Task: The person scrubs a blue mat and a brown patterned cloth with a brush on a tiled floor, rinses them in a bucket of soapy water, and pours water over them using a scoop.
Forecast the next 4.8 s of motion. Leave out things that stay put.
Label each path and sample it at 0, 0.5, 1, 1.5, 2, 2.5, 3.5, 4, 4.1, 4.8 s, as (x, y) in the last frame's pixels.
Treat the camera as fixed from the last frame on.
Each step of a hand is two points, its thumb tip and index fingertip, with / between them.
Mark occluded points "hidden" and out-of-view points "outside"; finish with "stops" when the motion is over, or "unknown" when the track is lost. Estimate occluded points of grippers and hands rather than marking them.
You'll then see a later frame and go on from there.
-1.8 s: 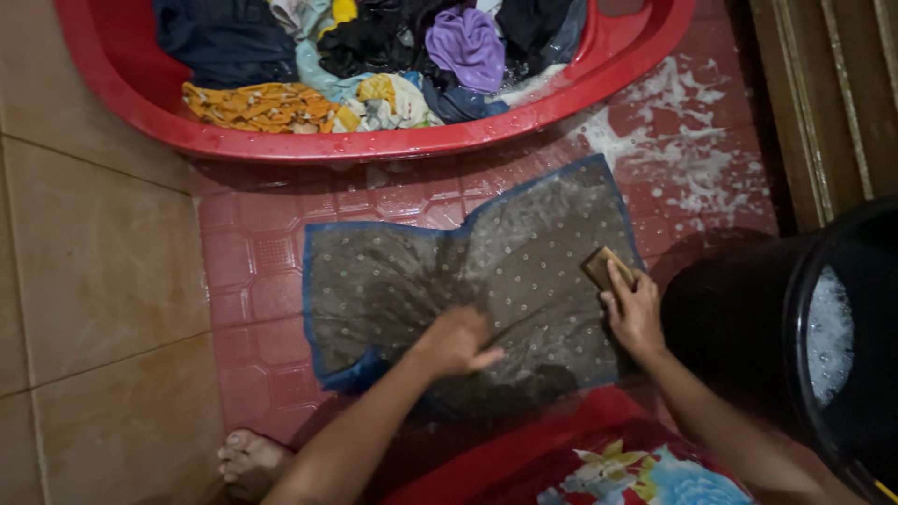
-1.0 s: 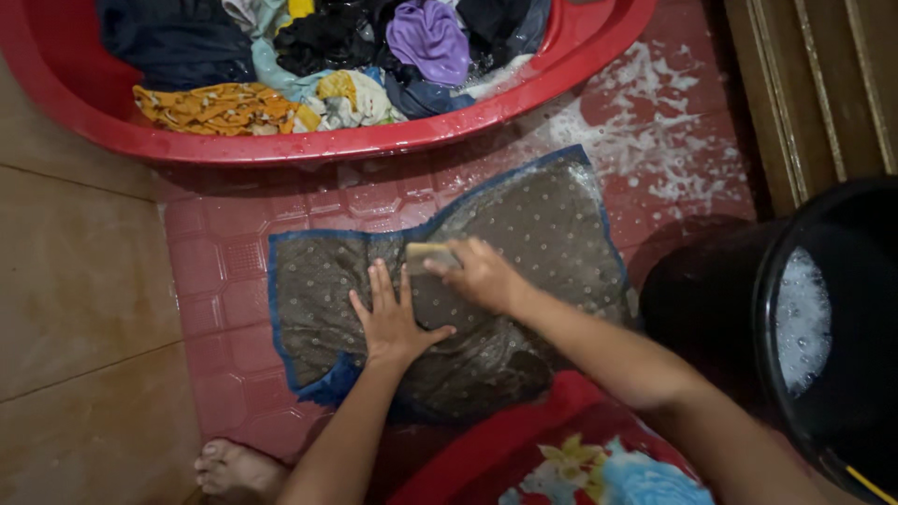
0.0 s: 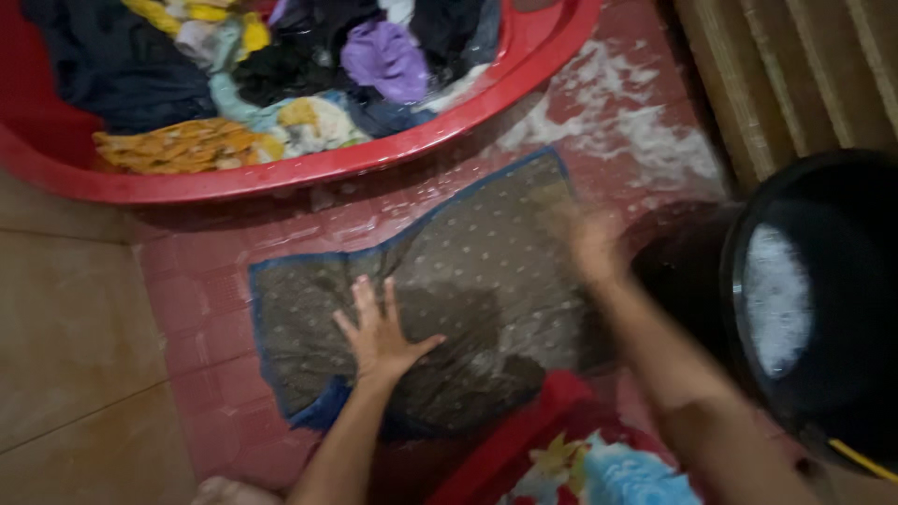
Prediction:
blue mat with brown dotted backing: (432, 302) (440, 300) (429, 282) (401, 273) (376, 292) (327, 288) (388, 277) (383, 277) (384, 275) (375, 267)
wooden scrub brush: (561, 213) (617, 166) (526, 226) (484, 218) (431, 274) (488, 189) (560, 234) (512, 182) (494, 206) (553, 163)
left hand: (443, 341)/(382, 277) (444, 340)/(384, 275) (402, 289)/(406, 201) (421, 272)/(349, 246) (373, 257)/(361, 197) (286, 267)/(269, 217) (408, 198)/(404, 170) (417, 234)/(389, 192) (422, 278)/(384, 223) (413, 335)/(370, 262)
right hand: (516, 243)/(503, 234) (571, 196)/(572, 166) (522, 256)/(528, 219) (495, 248)/(484, 216) (455, 290)/(444, 253) (494, 192)/(486, 169) (551, 255)/(563, 218) (504, 189)/(514, 171) (481, 216)/(488, 218) (529, 167)/(528, 172)

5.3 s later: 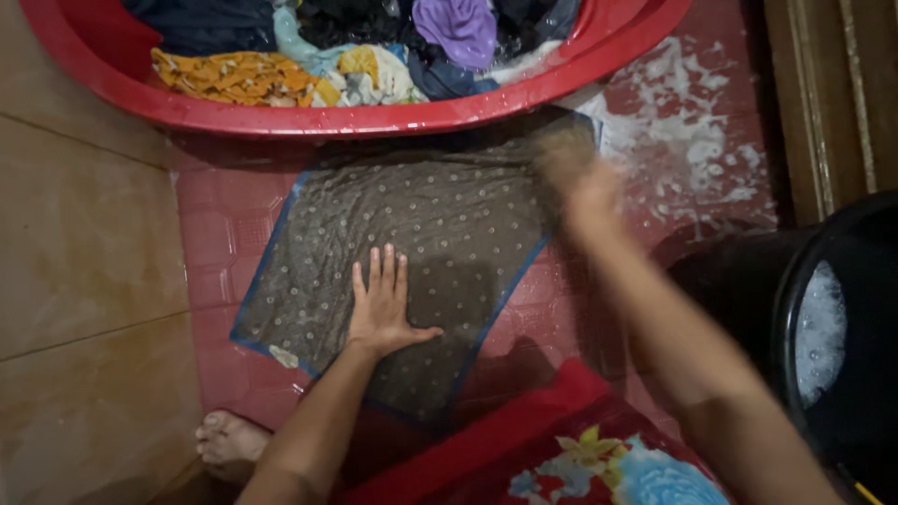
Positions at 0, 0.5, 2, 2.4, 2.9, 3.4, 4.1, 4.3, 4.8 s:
blue mat with brown dotted backing: (410, 260) (403, 253) (388, 249) (385, 247) (394, 240) (403, 251) (420, 256) (430, 282) (444, 274)
wooden scrub brush: (564, 159) (489, 219) (585, 186) (522, 199) (557, 151) (626, 130) (631, 141) (631, 141) (609, 141)
left hand: (438, 335)/(397, 254) (435, 331)/(391, 253) (438, 325)/(399, 255) (444, 321)/(383, 253) (450, 322)/(396, 253) (458, 328)/(404, 259) (403, 288)/(407, 260) (424, 321)/(430, 299) (371, 257)/(363, 227)
right hand: (548, 179)/(542, 168) (516, 222)/(501, 199) (548, 193)/(532, 184) (517, 212)/(512, 199) (521, 176)/(515, 164) (601, 144)/(595, 139) (577, 230)/(574, 206) (579, 254)/(588, 237) (582, 145)/(596, 120)

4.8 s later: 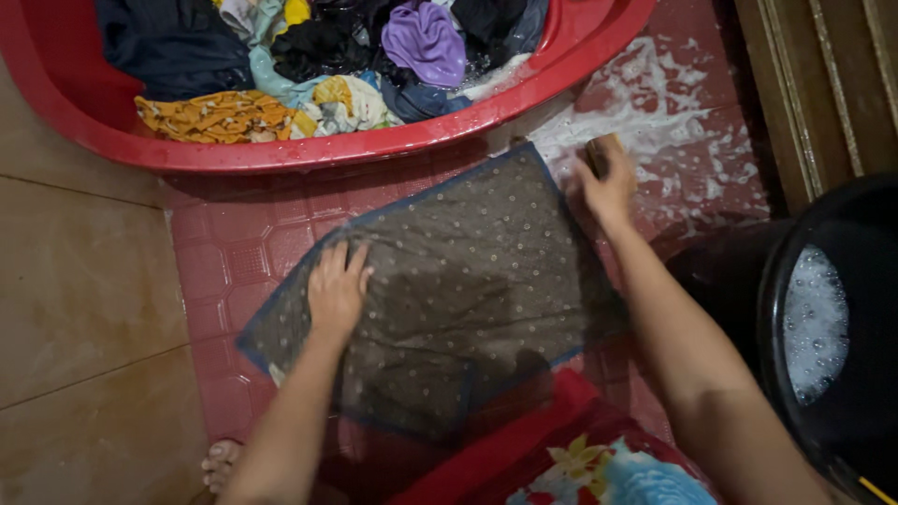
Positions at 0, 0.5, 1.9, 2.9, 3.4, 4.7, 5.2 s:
blue mat with brown dotted backing: (442, 288) (437, 280) (434, 287) (442, 285) (442, 283) (464, 273) (447, 281)
wooden scrub brush: (599, 157) (451, 234) (527, 215) (540, 166) (524, 171) (652, 175) (665, 185)
left hand: (371, 272)/(364, 243) (408, 319)/(368, 271) (413, 331)/(373, 274) (420, 335)/(380, 275) (424, 335)/(387, 275) (420, 271)/(355, 241) (407, 361)/(427, 321)
right hand: (576, 160)/(591, 136) (483, 259)/(478, 235) (518, 225)/(507, 216) (520, 180)/(516, 171) (515, 187)/(507, 175) (523, 264)/(519, 223) (616, 209)/(659, 171)

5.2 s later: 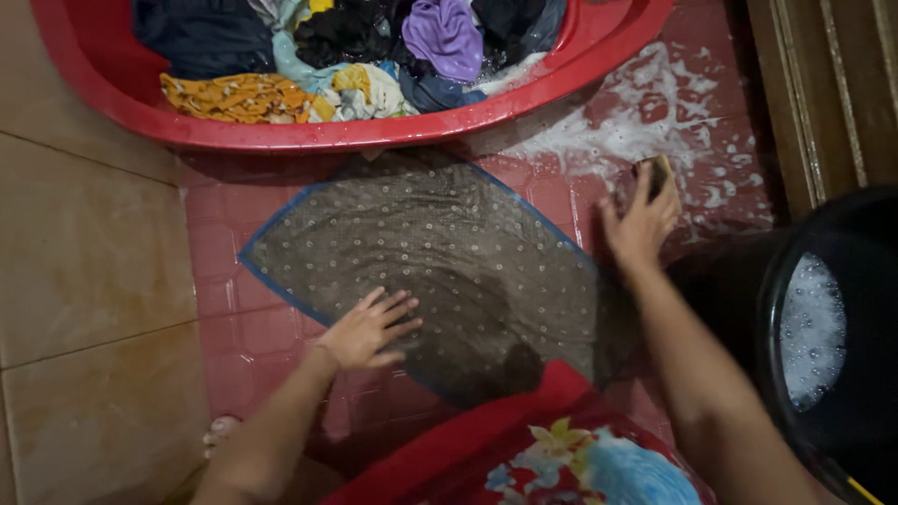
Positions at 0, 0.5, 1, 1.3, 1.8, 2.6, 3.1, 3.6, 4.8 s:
blue mat with brown dotted backing: (438, 274) (430, 271) (426, 266) (424, 275) (429, 275) (443, 291) (446, 292) (442, 289) (443, 279)
wooden scrub brush: (652, 180) (495, 225) (410, 285) (503, 172) (549, 146) (579, 158) (523, 193) (439, 230) (387, 201)
left hand: (398, 354)/(418, 314) (416, 338)/(400, 336) (414, 347)/(394, 349) (419, 351)/(403, 351) (421, 347)/(406, 348) (419, 373)/(406, 354) (450, 359)/(461, 319) (447, 367)/(462, 330) (366, 268)/(320, 224)
right hand: (604, 203)/(646, 165) (490, 248)/(481, 235) (408, 297)/(392, 285) (497, 178)/(493, 162) (546, 167)/(548, 140) (579, 232)/(602, 204) (523, 212)/(521, 188) (473, 216)/(460, 201) (407, 219)/(390, 202)

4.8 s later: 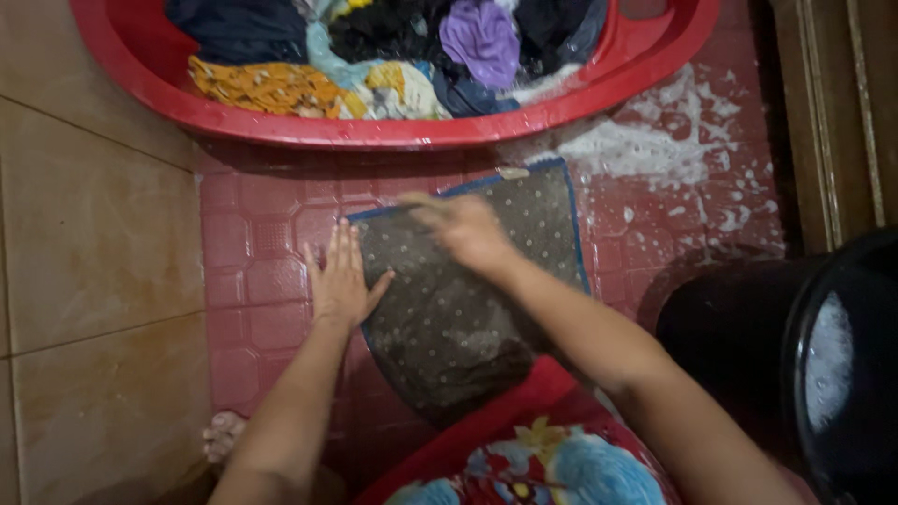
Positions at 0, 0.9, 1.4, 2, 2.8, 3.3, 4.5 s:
blue mat with brown dotted backing: (470, 292) (473, 283) (473, 277) (490, 283) (499, 291) (507, 291) (469, 312)
wooden scrub brush: (425, 210) (484, 210) (470, 233) (445, 262) (470, 151) (416, 189) (673, 172)
left hand: (394, 274)/(353, 227) (404, 266)/(358, 220) (399, 263)/(351, 220) (451, 379)/(479, 343) (445, 379)/(478, 346) (447, 383)/(483, 347) (461, 320)/(450, 266)
right hand: (443, 230)/(429, 212) (505, 225)/(506, 212) (494, 246)/(490, 235) (468, 262)/(450, 247) (458, 180)/(457, 177) (438, 210)/(440, 202) (476, 215)/(485, 199)

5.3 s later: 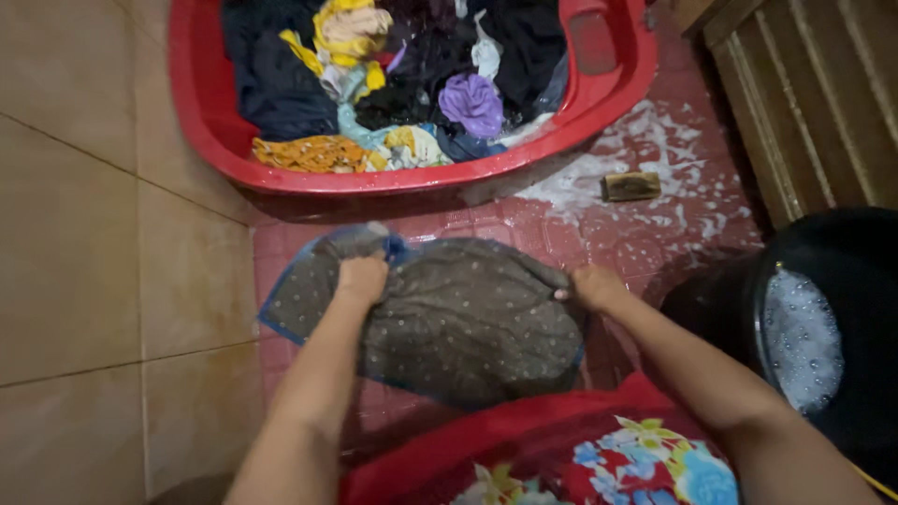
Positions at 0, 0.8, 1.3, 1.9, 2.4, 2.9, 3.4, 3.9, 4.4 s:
blue mat with brown dotted backing: (442, 316) (467, 224) (428, 259) (427, 268) (424, 281) (416, 291) (412, 299) (417, 297) (414, 287)
wooden scrub brush: (630, 187) (630, 187) (630, 187) (630, 187) (589, 187) (581, 213) (490, 210) (497, 194) (431, 236)
left hand: (377, 286)/(373, 263) (380, 268)/(384, 265) (416, 349)/(419, 306) (417, 306)/(413, 270) (429, 336)/(441, 299) (453, 340)/(464, 331) (439, 370)/(447, 361) (440, 369)/(451, 356) (437, 360)/(452, 348)
right hand: (556, 295)/(569, 271) (616, 223)/(615, 215) (527, 299)/(531, 284) (551, 264)/(573, 251) (591, 220)/(606, 195) (586, 238)/(605, 217) (497, 251)/(485, 246) (501, 240)/(496, 230) (452, 261)/(444, 245)

